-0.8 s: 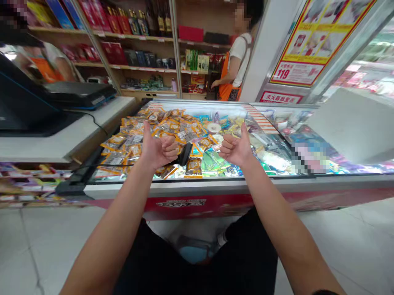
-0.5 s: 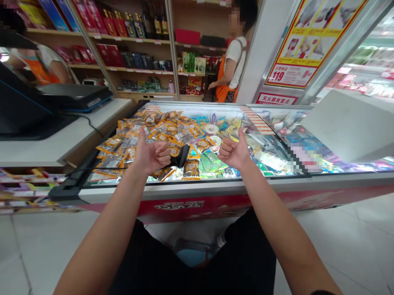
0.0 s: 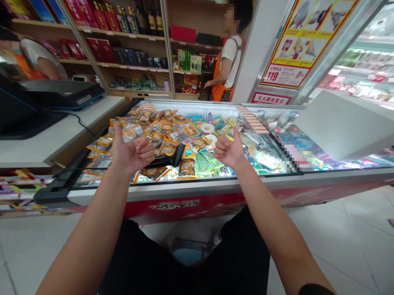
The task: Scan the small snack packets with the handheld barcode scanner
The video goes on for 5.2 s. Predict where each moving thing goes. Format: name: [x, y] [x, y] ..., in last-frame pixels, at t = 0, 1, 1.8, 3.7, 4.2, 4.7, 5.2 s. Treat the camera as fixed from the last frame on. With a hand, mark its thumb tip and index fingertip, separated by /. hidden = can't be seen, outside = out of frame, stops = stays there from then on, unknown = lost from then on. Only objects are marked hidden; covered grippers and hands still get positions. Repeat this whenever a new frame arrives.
black handheld barcode scanner: [171, 158] [174, 157] [161, 130] [163, 118] [161, 117] [165, 118] [173, 125]
orange-edged snack packet: [197, 144] [197, 144] [218, 139] hidden [237, 128] stops
orange-edged snack packet: hidden hidden hidden hidden [186, 128] [192, 124] [205, 126]
left hand: [119, 123]/[138, 148] [170, 164]/[171, 152] [162, 146]/[161, 135] [170, 135]/[168, 134] [170, 133]/[168, 133] [171, 135]/[169, 133] [175, 141]/[175, 137]
right hand: [233, 125]/[228, 145] [200, 157]/[204, 147] [216, 139]/[214, 139] unknown

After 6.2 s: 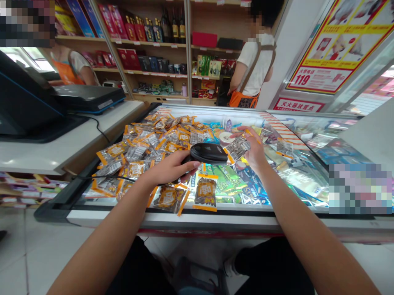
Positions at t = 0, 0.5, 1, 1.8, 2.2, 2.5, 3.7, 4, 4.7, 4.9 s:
black handheld barcode scanner: [205, 154] [180, 129] [183, 130] [190, 135] [202, 149] [202, 150] [183, 129] [183, 129] [198, 141] [199, 144]
orange-edged snack packet: [238, 147] [269, 140] hidden hidden hidden hidden hidden hidden hidden hidden
orange-edged snack packet: hidden [200, 152] [200, 152] [215, 149] [233, 138] [234, 139] hidden hidden hidden hidden
orange-edged snack packet: [206, 192] [206, 192] [206, 192] [206, 192] [206, 192] [206, 192] [205, 194] [215, 173] [231, 139] [230, 140]
left hand: [201, 165]/[193, 172] [184, 140]/[179, 147] [185, 141]/[181, 147] [190, 147]/[185, 151] [199, 161]/[192, 167] [199, 161]/[190, 170] [185, 141]/[181, 147] [186, 141]/[181, 146] [197, 154]/[191, 158] [198, 157]/[192, 161]
right hand: [244, 134]/[238, 129] [271, 139]/[276, 132] [260, 145]/[257, 141] [216, 154]/[217, 146] [231, 133]/[233, 132] [230, 133]/[233, 131] [202, 189]/[204, 178] [216, 168]/[221, 165] [236, 138]/[235, 135] [235, 139]/[234, 136]

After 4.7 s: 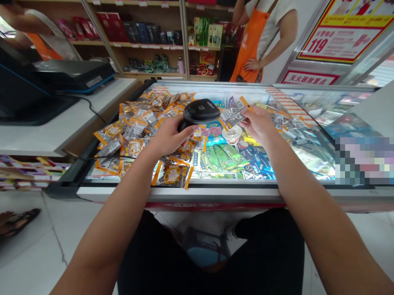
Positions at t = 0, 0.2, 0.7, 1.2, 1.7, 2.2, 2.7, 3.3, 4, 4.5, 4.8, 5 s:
black handheld barcode scanner: [199, 113] [200, 116] [201, 115] [198, 113] [182, 102] [189, 107] [202, 95] [207, 112] [204, 107] [192, 95] stops
orange-edged snack packet: hidden hidden hidden hidden [186, 147] [192, 146] [229, 116] [235, 115] [231, 119] [253, 114] hidden hidden
left hand: [198, 127]/[192, 132] [200, 131]/[193, 136] [200, 129]/[194, 136] [198, 126]/[192, 133] [185, 115]/[181, 121] [192, 120]/[187, 124] [203, 109]/[198, 111] [206, 121]/[200, 127] [204, 114]/[197, 126] [195, 104]/[190, 112] stops
right hand: [240, 112]/[239, 109] [239, 113]/[238, 110] [229, 116]/[229, 113] [242, 113]/[243, 106] [245, 116]/[243, 113] [191, 149]/[194, 133] [226, 114]/[233, 105] [231, 111]/[224, 105] [248, 98]/[221, 110] [239, 122]/[254, 109] [251, 112]/[270, 105] [240, 107]/[245, 111]

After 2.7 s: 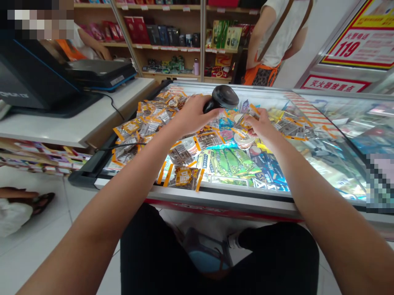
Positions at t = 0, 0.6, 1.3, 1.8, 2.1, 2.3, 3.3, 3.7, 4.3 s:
black handheld barcode scanner: [222, 98] [224, 116] [222, 110] [211, 98] [210, 97] [210, 97] [224, 119] [223, 121] [206, 95]
orange-edged snack packet: [245, 121] [252, 121] [248, 124] [270, 121] hidden hidden hidden hidden hidden
orange-edged snack packet: [209, 139] [209, 139] [209, 139] [209, 139] [209, 139] [209, 139] [250, 115] [250, 116] hidden
left hand: [221, 113]/[215, 114] [222, 125]/[215, 131] [221, 117]/[213, 129] [213, 107]/[207, 115] [211, 107]/[207, 113] [211, 107]/[207, 114] [220, 130]/[216, 133] [219, 132]/[214, 134] [207, 105]/[203, 112]
right hand: [242, 118]/[250, 110] [248, 116]/[241, 110] [268, 104]/[237, 114] [254, 127]/[271, 114] [269, 118]/[290, 112] [258, 112]/[262, 117] [252, 121]/[252, 117] [255, 118]/[254, 115] unknown

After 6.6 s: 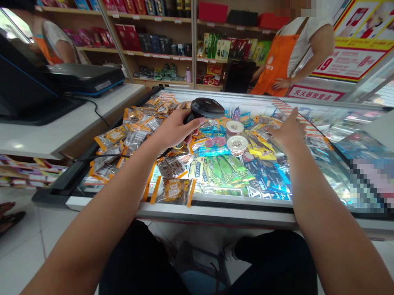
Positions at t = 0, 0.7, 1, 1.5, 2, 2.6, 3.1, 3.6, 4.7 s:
black handheld barcode scanner: [204, 110] [198, 105] [199, 107] [206, 109] [210, 119] [205, 112] [212, 118] [193, 101] [193, 101]
orange-edged snack packet: [174, 190] [174, 190] [195, 171] [241, 125] [219, 156] [219, 154] [238, 125] hidden hidden
orange-edged snack packet: [171, 166] [171, 166] [171, 166] [171, 166] [171, 166] [171, 166] [171, 166] [171, 166] [195, 157]
left hand: [203, 121]/[198, 127] [199, 115]/[195, 121] [201, 117]/[195, 123] [205, 120]/[199, 130] [208, 127]/[202, 138] [206, 121]/[199, 134] [211, 127]/[202, 140] [196, 110]/[191, 119] [195, 109]/[191, 118]
right hand: [265, 129]/[296, 109] [174, 210]/[163, 187] [201, 179]/[187, 164] [240, 133]/[235, 122] [235, 132]/[238, 128] [218, 160]/[219, 139] [229, 135]/[243, 118] [262, 132]/[286, 112] [206, 159]/[204, 150]

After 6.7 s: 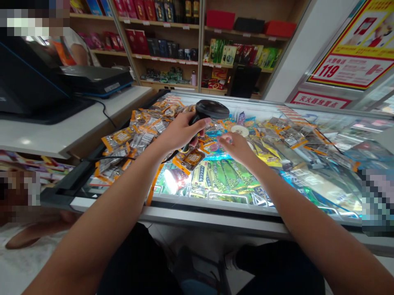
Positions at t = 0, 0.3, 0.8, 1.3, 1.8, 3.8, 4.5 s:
black handheld barcode scanner: [209, 111] [210, 111] [212, 115] [219, 124] [219, 134] [211, 115] [218, 127]
orange-edged snack packet: [209, 145] [211, 145] [237, 133] [241, 136] [249, 129] hidden hidden
left hand: [210, 121]/[203, 130] [211, 121]/[205, 131] [212, 125]/[206, 133] [218, 132]/[210, 141] [219, 140]/[208, 152] [212, 120]/[205, 138] [217, 132]/[208, 147]
right hand: [219, 137]/[221, 142] [208, 145]/[214, 143] [246, 133]/[247, 129] [246, 127]/[252, 127] [252, 123]/[260, 122] [240, 130]/[229, 129] [245, 127]/[238, 126]

